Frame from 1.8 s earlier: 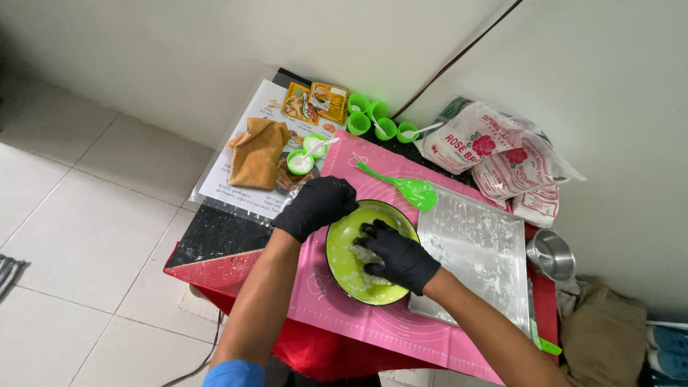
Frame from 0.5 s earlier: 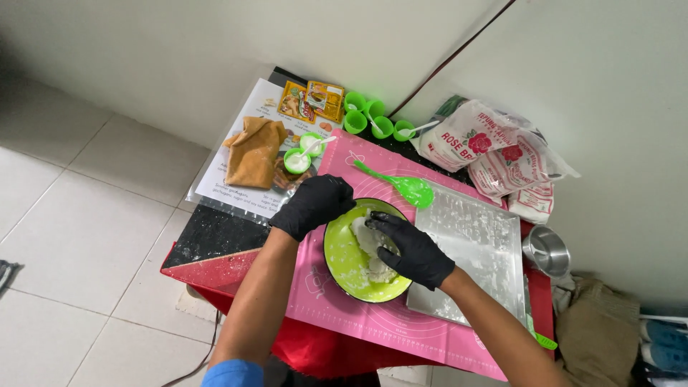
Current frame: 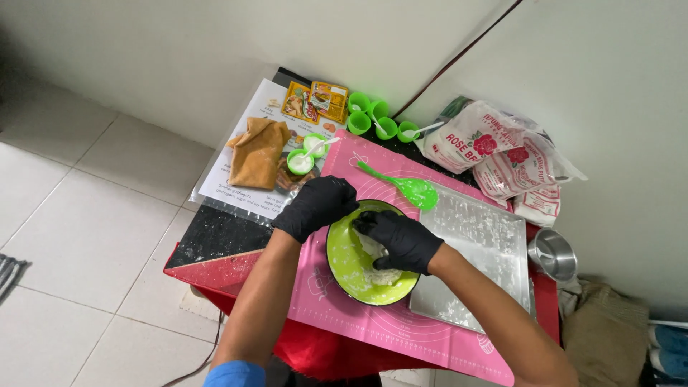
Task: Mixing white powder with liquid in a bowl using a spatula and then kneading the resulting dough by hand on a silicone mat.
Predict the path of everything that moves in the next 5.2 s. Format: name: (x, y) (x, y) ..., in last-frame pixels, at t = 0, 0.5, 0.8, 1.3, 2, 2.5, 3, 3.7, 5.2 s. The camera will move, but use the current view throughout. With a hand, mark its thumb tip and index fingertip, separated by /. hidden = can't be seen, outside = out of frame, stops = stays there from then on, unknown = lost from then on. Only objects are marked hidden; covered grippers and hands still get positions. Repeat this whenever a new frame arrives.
lump of white dough: (378, 258) (382, 260) (381, 260) (380, 260) (381, 260) (381, 260) (377, 244) stops
right hand: (371, 266)/(357, 226) (374, 264)/(359, 233) (372, 263)/(365, 242) (369, 258)/(366, 239) (377, 254)/(371, 237) (373, 247)/(376, 241) (377, 281)/(383, 227) (382, 272)/(368, 229) (389, 277)/(366, 226)

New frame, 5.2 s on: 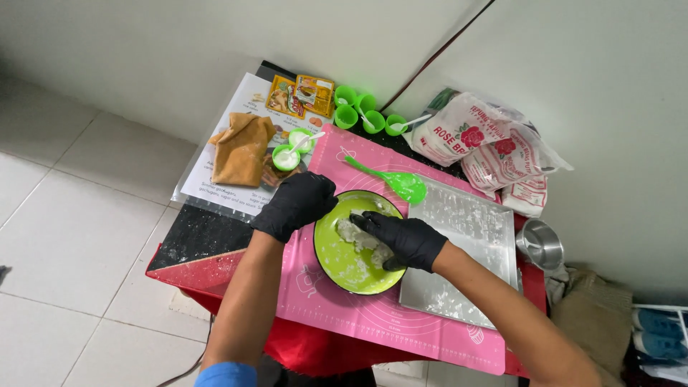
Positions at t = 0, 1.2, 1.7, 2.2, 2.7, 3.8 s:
lime green bowl: (361, 242) (363, 244) (365, 256) stops
lump of white dough: (364, 240) (361, 234) (357, 241) (356, 240) stops
left hand: (335, 201)/(324, 200) (330, 204)/(319, 208) (320, 246)/(307, 258) (353, 199)/(345, 197) (342, 203)/(343, 199) (345, 204)/(341, 200)
right hand: (378, 272)/(354, 221) (372, 252)/(359, 223) (371, 245)/(374, 212) (367, 263)/(376, 221) (348, 263)/(340, 225) (359, 264)/(360, 215)

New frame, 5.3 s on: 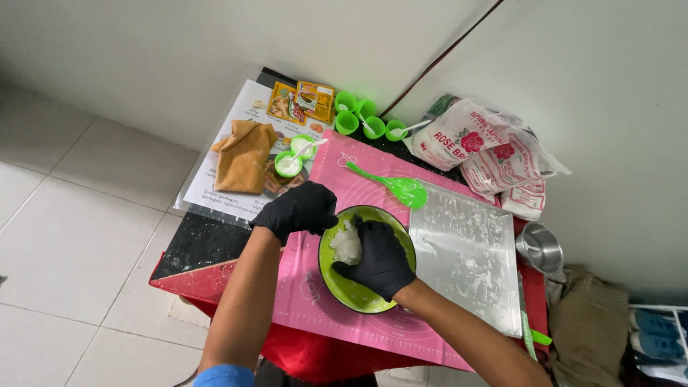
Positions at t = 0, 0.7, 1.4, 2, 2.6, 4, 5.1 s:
lump of white dough: (348, 245) (354, 246) (359, 246) (380, 245) (361, 259) (359, 251) (363, 256)
right hand: (333, 268)/(356, 224) (349, 267)/(356, 229) (360, 264)/(360, 232) (373, 251)/(373, 217) (373, 277)/(370, 240) (369, 264)/(373, 228) (361, 276)/(361, 246)

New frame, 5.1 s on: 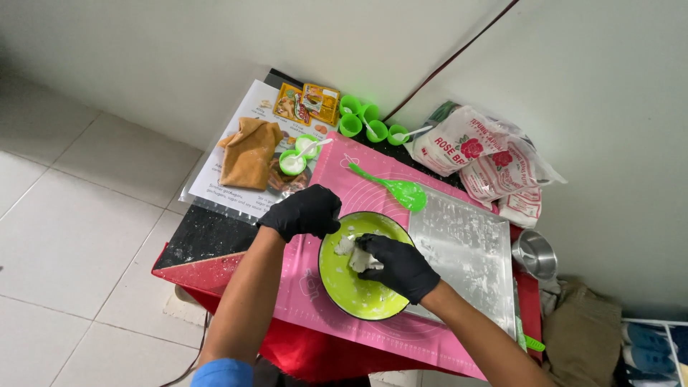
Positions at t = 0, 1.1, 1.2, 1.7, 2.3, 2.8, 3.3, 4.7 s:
lump of white dough: (362, 257) hidden hidden hidden (376, 257) (374, 259) (368, 261) (339, 261)
left hand: (335, 224)/(327, 228) (337, 215)/(324, 214) (338, 214)/(325, 215) (334, 214)/(324, 217) (334, 215)/(326, 217) stops
right hand: (361, 276)/(361, 246) (329, 246)/(331, 223) (332, 246)/(335, 229) (342, 255)/(341, 249) (376, 280)/(372, 255) (386, 262)/(380, 251) (373, 276)/(375, 252) (368, 257)/(366, 247)

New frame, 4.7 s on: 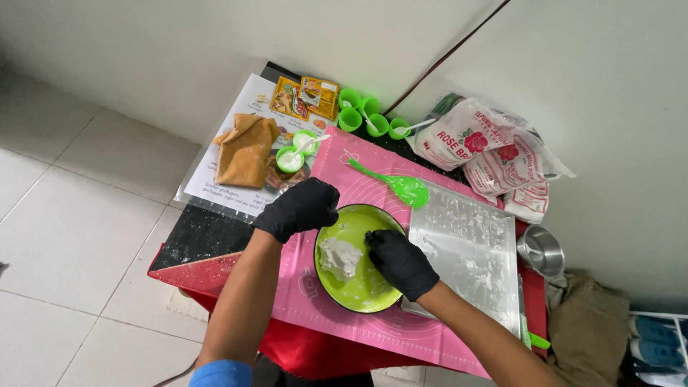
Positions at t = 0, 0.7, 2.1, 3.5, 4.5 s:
right hand: (369, 253)/(367, 243) (356, 235)/(353, 229) (339, 274)/(335, 252) (347, 280)/(340, 255) (346, 298)/(333, 257)

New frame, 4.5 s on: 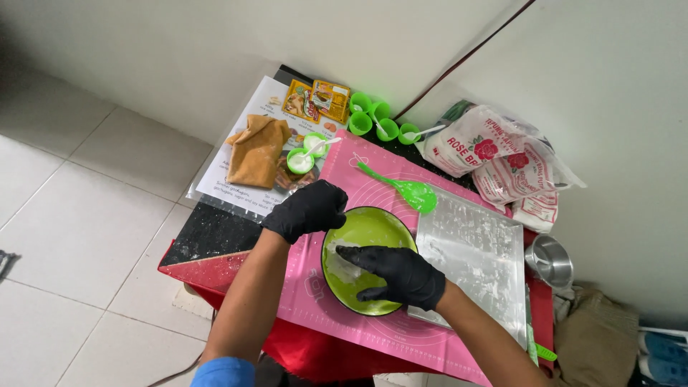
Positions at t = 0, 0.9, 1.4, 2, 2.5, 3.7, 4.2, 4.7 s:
right hand: (352, 300)/(341, 258) (342, 275)/(372, 277) (354, 288)/(384, 267) (352, 270)/(367, 266) (358, 283)/(362, 270) (357, 263)/(348, 258) (358, 263)/(356, 256) (345, 273)/(348, 239)

